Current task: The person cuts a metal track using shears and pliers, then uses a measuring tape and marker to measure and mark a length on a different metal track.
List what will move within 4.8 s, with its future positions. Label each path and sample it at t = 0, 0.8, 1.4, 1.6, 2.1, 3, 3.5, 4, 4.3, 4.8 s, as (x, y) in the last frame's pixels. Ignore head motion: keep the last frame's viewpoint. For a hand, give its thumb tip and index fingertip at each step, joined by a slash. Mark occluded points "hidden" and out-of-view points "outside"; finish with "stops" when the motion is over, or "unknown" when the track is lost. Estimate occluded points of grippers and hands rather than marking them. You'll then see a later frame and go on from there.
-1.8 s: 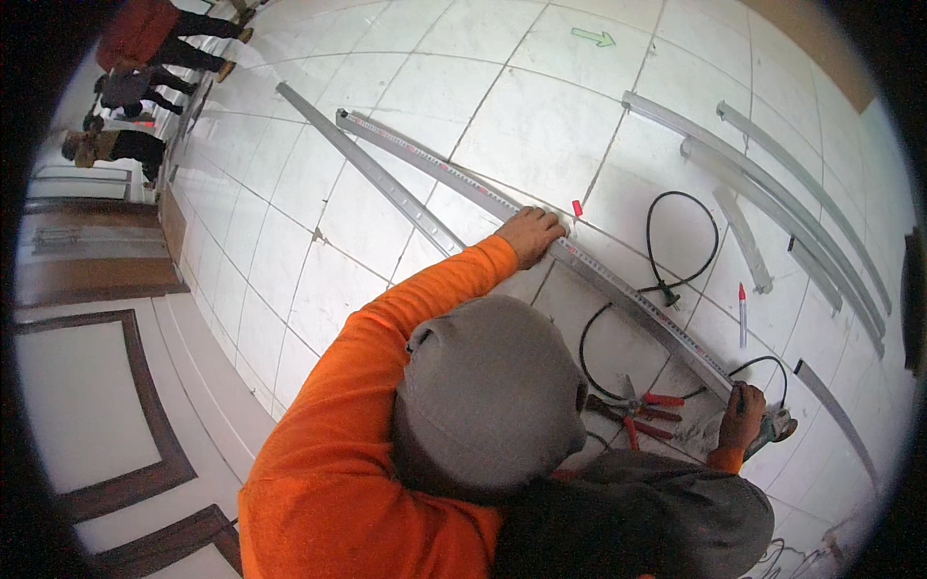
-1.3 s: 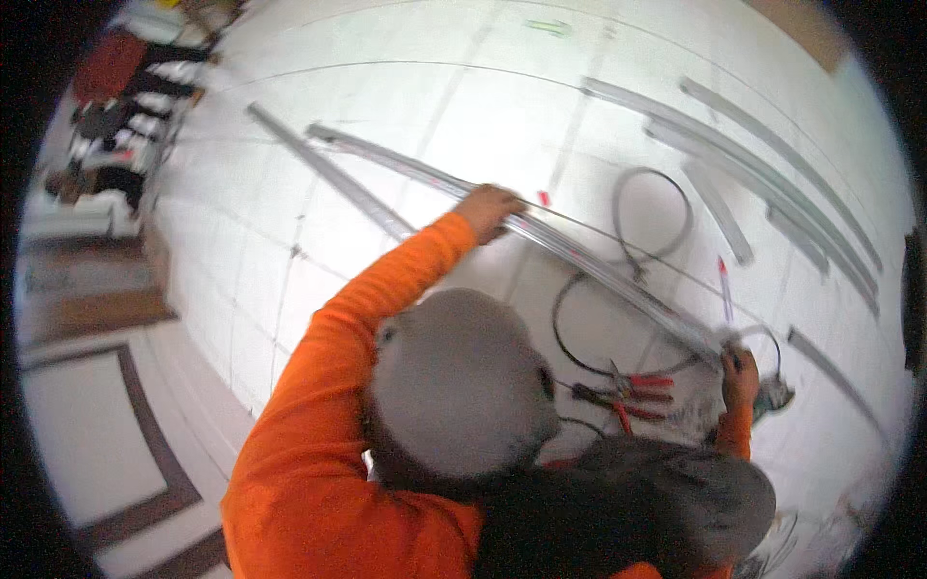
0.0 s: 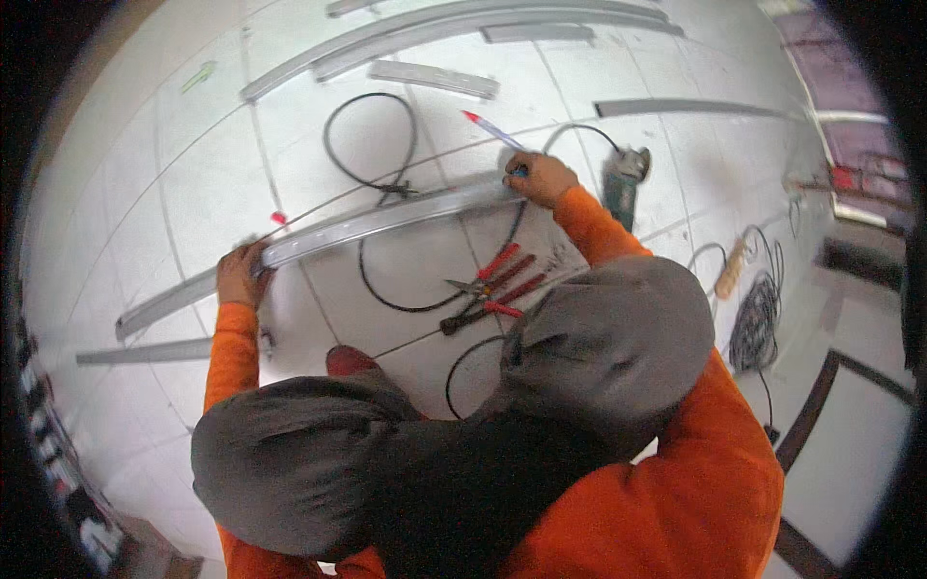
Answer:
blue tape measure: (380, 214) (498, 187) (404, 208) (399, 207) (400, 209) (358, 224) (331, 221) (379, 222) (408, 206) (406, 207)
white marker with red tip: (492, 130) (492, 130) (492, 130) (492, 130) (567, 136) (582, 197) (587, 198) (574, 201) (583, 198) (574, 199)
left hand: (266, 276)/(259, 243) (459, 197)/(458, 185) (501, 193)/(496, 188) (501, 194)/(496, 191) (503, 195)/(500, 190) (509, 200)/(506, 195) (520, 195)/(514, 193) (500, 202)/(494, 194) (508, 193)/(501, 190) (506, 193)/(500, 190)
right hand: (511, 180)/(515, 169) (561, 182)/(557, 177) (549, 176)/(550, 172) (541, 154)/(545, 145) (588, 129)/(582, 128) (598, 184)/(581, 185) (580, 191)/(573, 179) (554, 202)/(553, 193) (556, 201)/(557, 195) (547, 202)/(550, 195)

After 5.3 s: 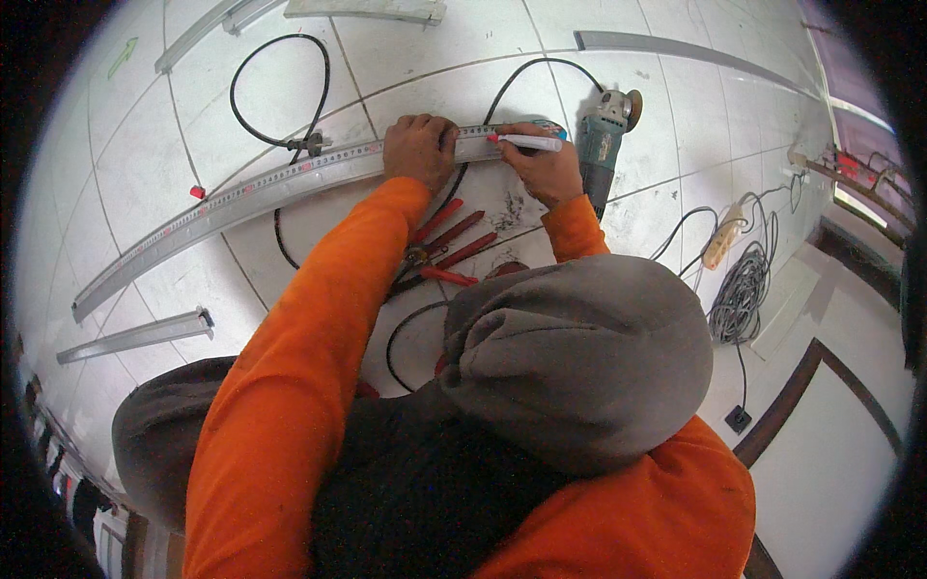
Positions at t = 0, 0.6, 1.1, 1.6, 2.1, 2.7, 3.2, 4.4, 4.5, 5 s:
white marker with red tip: (526, 140) (526, 140) (529, 139) (546, 128) (551, 122) (530, 132) stops
left hand: (456, 131)/(448, 128) (455, 131)/(448, 128) (455, 131)/(447, 128) (440, 145)/(450, 109) (441, 143)/(449, 115) stops
right hand: (499, 141)/(504, 135) (498, 140)/(503, 136) (498, 141)/(502, 135) (517, 126)/(517, 119) (526, 118)/(524, 115) (506, 139)/(509, 134) stops

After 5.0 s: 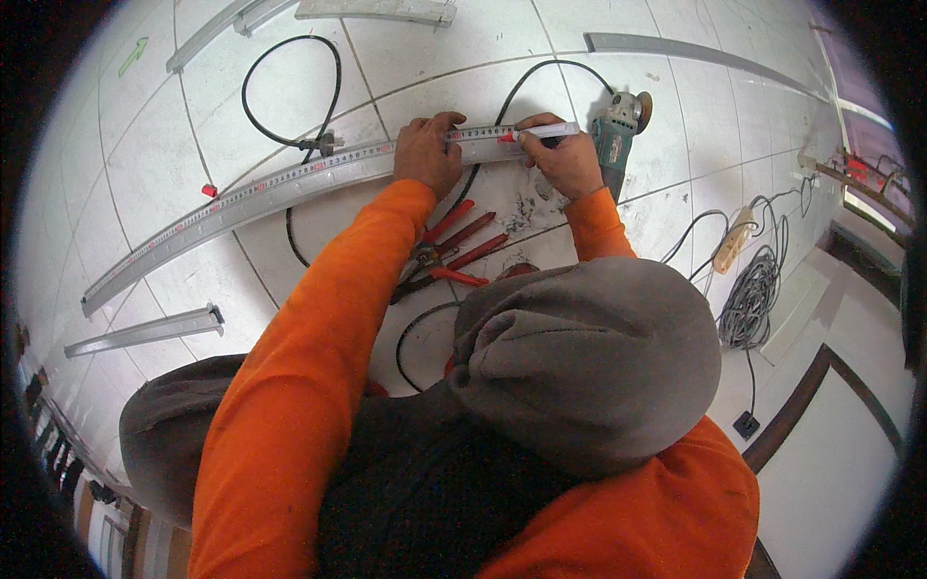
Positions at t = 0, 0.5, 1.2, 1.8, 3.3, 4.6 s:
blue tape measure: (343, 156) (344, 157) (344, 156) (344, 159) (344, 157) (362, 154)
white marker with red tip: (542, 132) (543, 131) (542, 132) (538, 133) (547, 132) (566, 118)
right hand: (520, 138)/(521, 132) (521, 137)/(522, 132) (520, 137)/(521, 132) (516, 138)/(518, 132) (524, 138)/(530, 132) (543, 132)/(558, 100)

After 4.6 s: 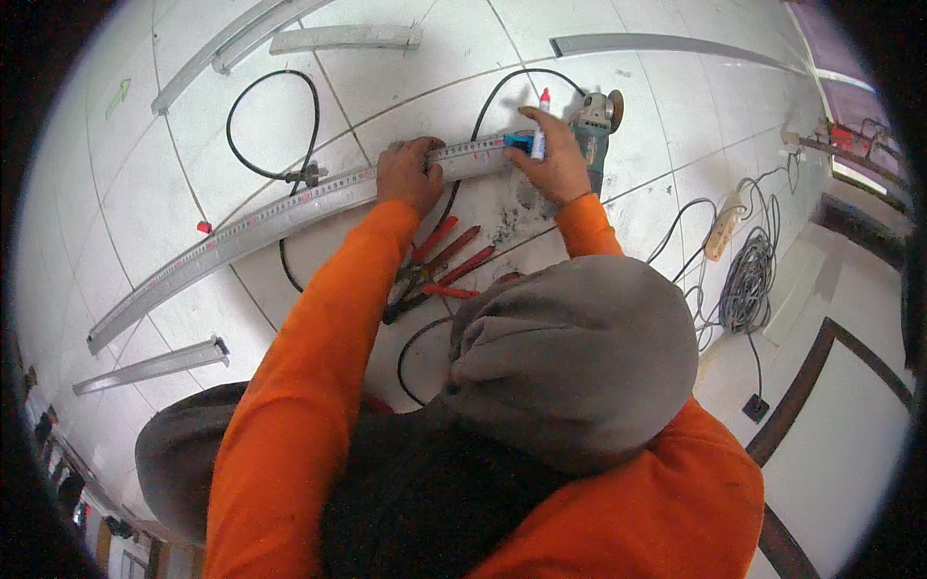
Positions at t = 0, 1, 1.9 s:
blue tape measure: (348, 181) (464, 157) (290, 274)
white marker with red tip: (540, 126) (496, 138) (533, 153)
left hand: (432, 165)/(437, 145) (405, 157)/(401, 154) (261, 257)/(267, 259)
right hand: (519, 142)/(531, 109) (467, 173)/(476, 133) (502, 159)/(506, 150)

